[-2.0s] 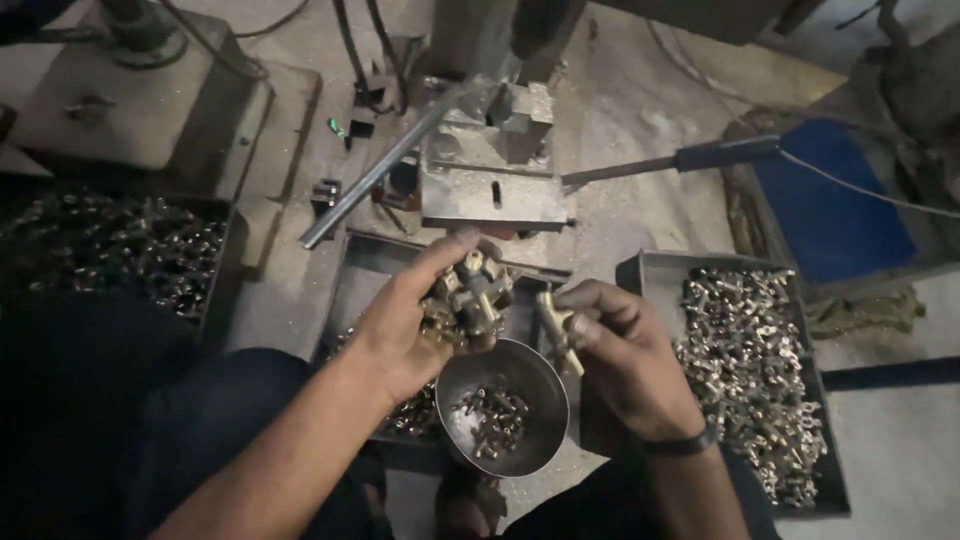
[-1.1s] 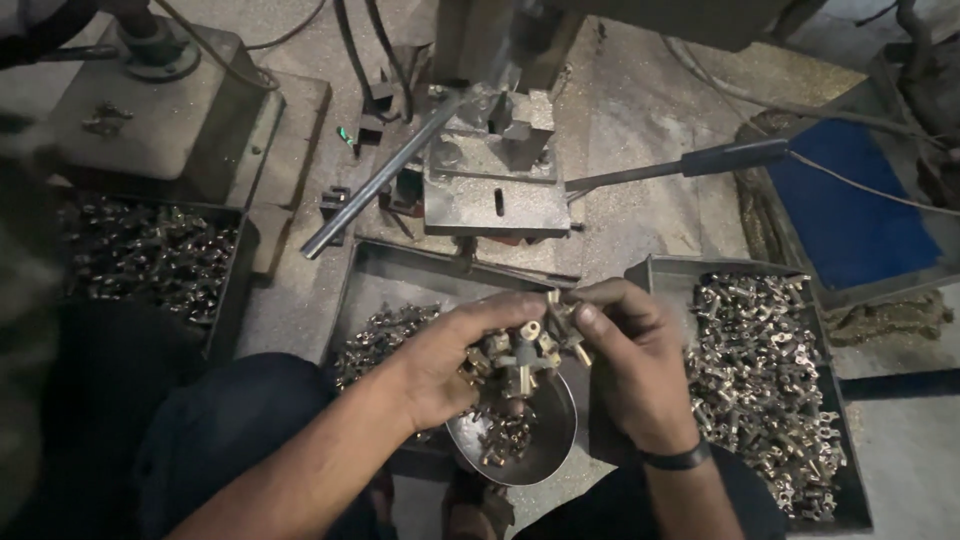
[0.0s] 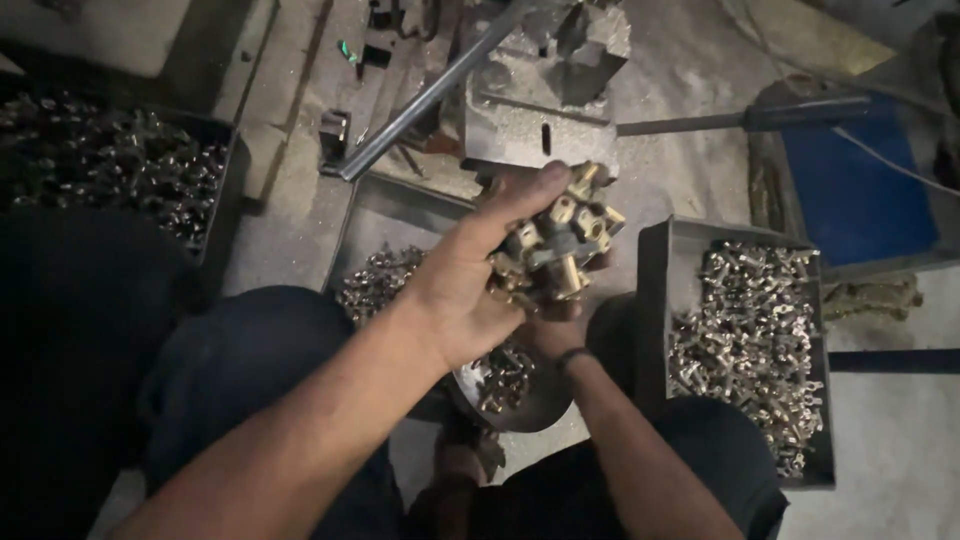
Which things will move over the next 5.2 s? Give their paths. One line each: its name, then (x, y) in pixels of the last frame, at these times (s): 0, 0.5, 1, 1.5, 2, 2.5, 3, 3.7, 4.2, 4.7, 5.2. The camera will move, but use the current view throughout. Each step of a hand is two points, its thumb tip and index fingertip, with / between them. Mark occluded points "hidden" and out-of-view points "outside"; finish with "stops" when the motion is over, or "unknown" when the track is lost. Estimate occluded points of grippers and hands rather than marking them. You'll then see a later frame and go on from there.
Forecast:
bunch of brass fittings: (555, 243) (554, 229) (549, 211) (528, 227) (362, 91) (346, 64) (466, 132) (461, 133) (468, 127) (461, 133) (344, 83)
brass valve fitting: hidden hidden hidden (566, 279) (589, 255) (599, 41) (614, 29) stops
bare steel clamp lever: (432, 93) (432, 93) (432, 93) (432, 93) (432, 93) (453, 132) (518, 178) (526, 181) (526, 181) (526, 181) (530, 159)
lever with dark grip: (742, 120) (742, 120) (742, 120) (742, 120) (742, 120) (742, 120) (742, 120) (705, 170) (685, 186) (768, 133) (802, 112)
left hand: (544, 178)/(581, 186) (551, 174)/(593, 170) (554, 157)/(574, 158) (509, 152)/(567, 169) outside outside (420, 75)/(486, 74) (394, 89)/(459, 57) (399, 94)/(474, 50) (400, 83)/(473, 77) (267, 34)/outside
right hand: (512, 306)/(516, 282) (493, 338)/(499, 335) (518, 322)/(522, 306) (572, 296)/(579, 287) (584, 273)/(592, 265) (574, 92)/(592, 76) (610, 85)/(623, 69) (795, 141)/(770, 140) (753, 174)/(737, 169) (773, 127)/(804, 116) (547, 142)/(537, 141)

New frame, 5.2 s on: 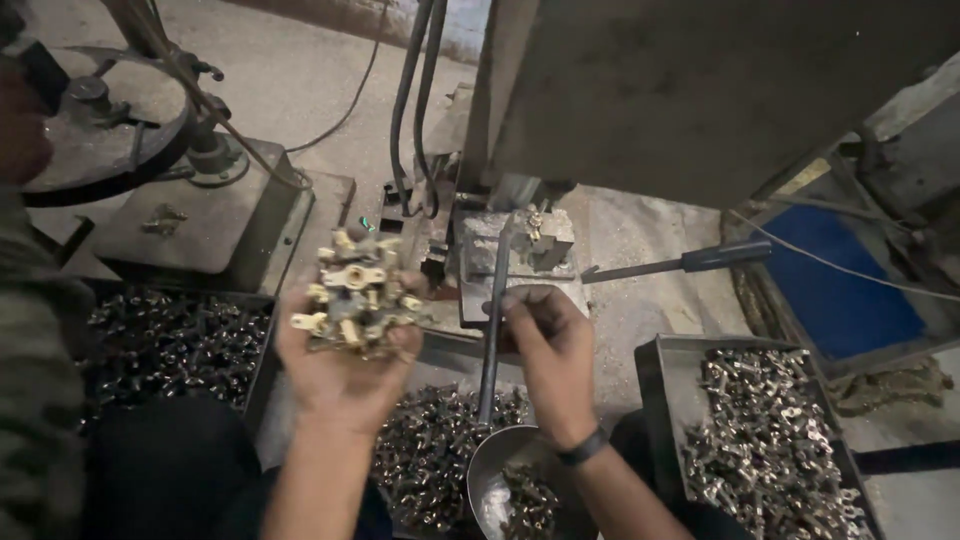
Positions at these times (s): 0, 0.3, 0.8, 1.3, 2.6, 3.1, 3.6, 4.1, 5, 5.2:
bunch of brass fittings: (355, 295) (349, 299) (548, 436) (415, 330) (477, 354) (508, 365) (497, 354) (509, 363) (523, 349) (513, 347)
brass valve fitting: (534, 225) (534, 225) (534, 225) (535, 254) (580, 316) (554, 331) (544, 349) (536, 349) (513, 333) (504, 327)
bare steel clamp lever: (494, 322) (496, 325) (500, 317) (464, 259) (425, 283) stops
left hand: (307, 277)/(358, 242) (290, 288)/(340, 242) (519, 376)/(587, 379) (374, 299)/(429, 281) (451, 314)/(487, 308) (488, 322)/(528, 330) (480, 307)/(516, 313) (490, 318)/(526, 321) (489, 310)/(534, 311) (483, 306)/(521, 311)
right hand: (511, 303)/(505, 302) (537, 267)/(525, 270) (537, 265)/(521, 269) (539, 280)/(531, 279) (598, 308)/(607, 301) (570, 342)/(577, 332) (561, 346)/(563, 322) (573, 319)/(557, 301) (498, 523)/(495, 512) (509, 528)/(499, 511)

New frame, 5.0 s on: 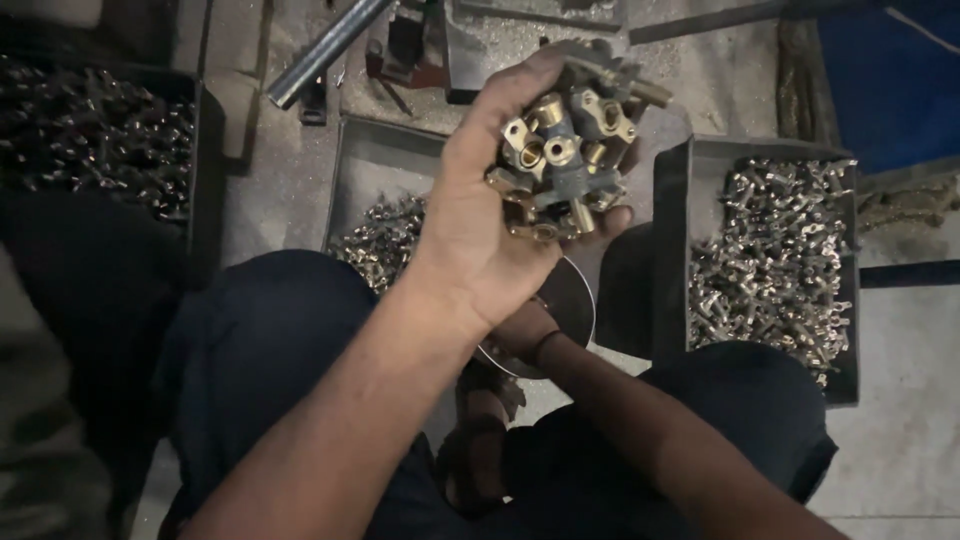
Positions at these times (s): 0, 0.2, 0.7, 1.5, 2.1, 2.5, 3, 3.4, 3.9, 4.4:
bunch of brass fittings: (570, 147) (551, 144) (514, 115) outside outside (315, 26) (440, 86) (449, 90) (442, 114) (425, 123)
brass valve fitting: (615, 78) (588, 72) hidden hidden hidden hidden hidden hidden hidden hidden
brass valve fitting: hidden hidden (525, 241) (543, 92) outside outside outside stops
bare steel clamp lever: (342, 33) (342, 33) (342, 33) (342, 33) (417, 10) outside outside outside outside (503, 15)
left hand: (523, 76)/(592, 84) (510, 73)/(568, 86) (469, 35)/(537, 54) outside outside outside outside/(481, 14) (387, 2)/(489, 27) (394, 23)/(480, 48) (372, 46)/(484, 73)
right hand: (495, 340)/(492, 331) (505, 344)/(496, 330) (547, 264)/(531, 242) (569, 112)/(571, 86) outside outside outside (526, 83)/(514, 89) (510, 99)/(475, 109) (536, 69)/(506, 110)

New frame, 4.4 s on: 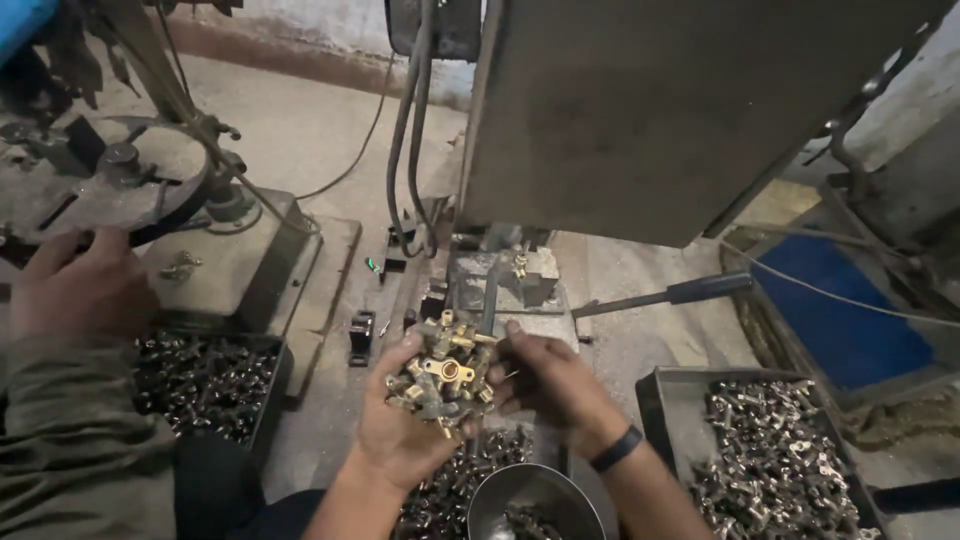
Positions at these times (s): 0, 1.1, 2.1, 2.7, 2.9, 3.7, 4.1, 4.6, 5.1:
bunch of brass fittings: (444, 375) (442, 378) (442, 377) (470, 396) (512, 427) (425, 353) (434, 362) (475, 382) (488, 397)
brass valve fitting: (521, 266) (521, 266) (521, 266) (521, 266) (519, 263) (536, 306) (616, 302) (595, 310) (523, 363)
bare steel clamp lever: (489, 307) (489, 307) (485, 310) (478, 309) (470, 339) (425, 315) stops
lever with dark grip: (665, 295) (651, 328) (655, 287) stops
left hand: (414, 336)/(478, 343) (401, 340)/(453, 333) (411, 334)/(463, 332) (432, 349)/(497, 343) (482, 377)/(538, 384) (389, 317)/(438, 313) (400, 321)/(454, 320) (446, 340)/(489, 340) (462, 344)/(498, 352)
right hand: (517, 327)/(501, 352) (691, 314)/(685, 307) (493, 345)/(491, 332) (508, 321)/(514, 287) (522, 301)/(532, 271) (538, 317)/(548, 295) (633, 298)/(624, 314) (611, 307)/(603, 317) (542, 396)/(541, 344)

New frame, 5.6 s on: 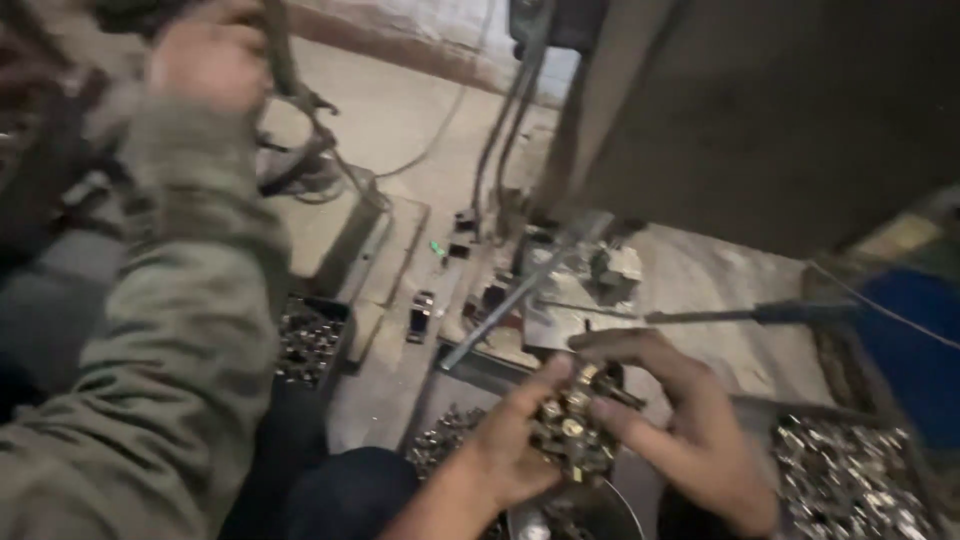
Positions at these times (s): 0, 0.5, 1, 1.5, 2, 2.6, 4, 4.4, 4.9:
bunch of brass fittings: (579, 420) (590, 378) (605, 367) (600, 402) (566, 379) (553, 380) (622, 459) (635, 452) (633, 436)
brass valve fitting: hidden hidden hidden hidden hidden (644, 454) (668, 425) (656, 414) (652, 393)
left hand: (564, 359)/(601, 381) (563, 321)/(615, 346) (574, 320)/(611, 316) (582, 349)/(606, 357) (536, 326)/(587, 341) (511, 324)/(576, 331) (609, 398)/(648, 418) (609, 394)/(656, 411) (604, 386)/(666, 400)
right hand: (602, 410)/(590, 362) (664, 397)/(660, 402) (583, 505)/(592, 500) (551, 470)/(547, 441) (590, 474)/(587, 435) (635, 484)/(659, 462) (693, 445)/(668, 391) (751, 434)/(667, 369) (556, 521)/(553, 494)

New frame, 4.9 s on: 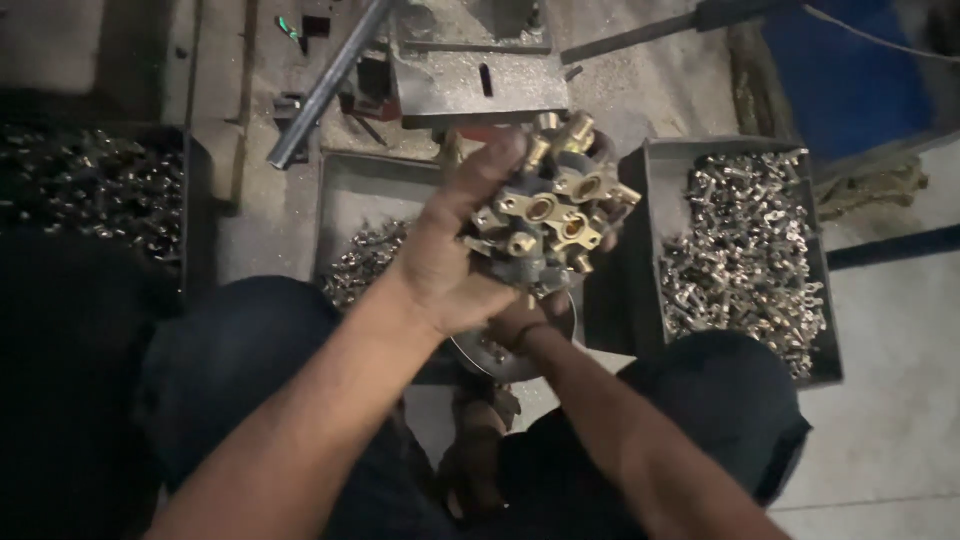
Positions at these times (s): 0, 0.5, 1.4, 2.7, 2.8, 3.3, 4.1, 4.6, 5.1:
bunch of brass fittings: (552, 210) (554, 205) (520, 199) (508, 172) (506, 169) (416, 167) (292, 97) (171, 49) (172, 59)
brass valve fitting: (576, 143) (581, 127) (540, 121) (521, 91) (518, 84) hidden hidden hidden hidden
brass valve fitting: hidden hidden (705, 349) (679, 184) (674, 181) (614, 189) outside outside outside
bare steel clamp lever: (330, 81) (330, 81) (330, 81) (330, 81) (330, 81) (330, 81) (330, 81) (330, 81) (368, 86)
left hand: (501, 143)/(595, 152) (497, 130)/(588, 145) (452, 120)/(557, 134) (441, 94)/(544, 122) (437, 90)/(539, 115) (327, 82)/(475, 85) outside outside outside
right hand: (495, 308)/(489, 285) (498, 321)/(496, 294) (725, 370)/(710, 301) (682, 224)/(688, 162) (681, 217)/(682, 161) (623, 216)/(624, 167) (499, 56)/outside (498, 22)/outside (499, 27)/outside

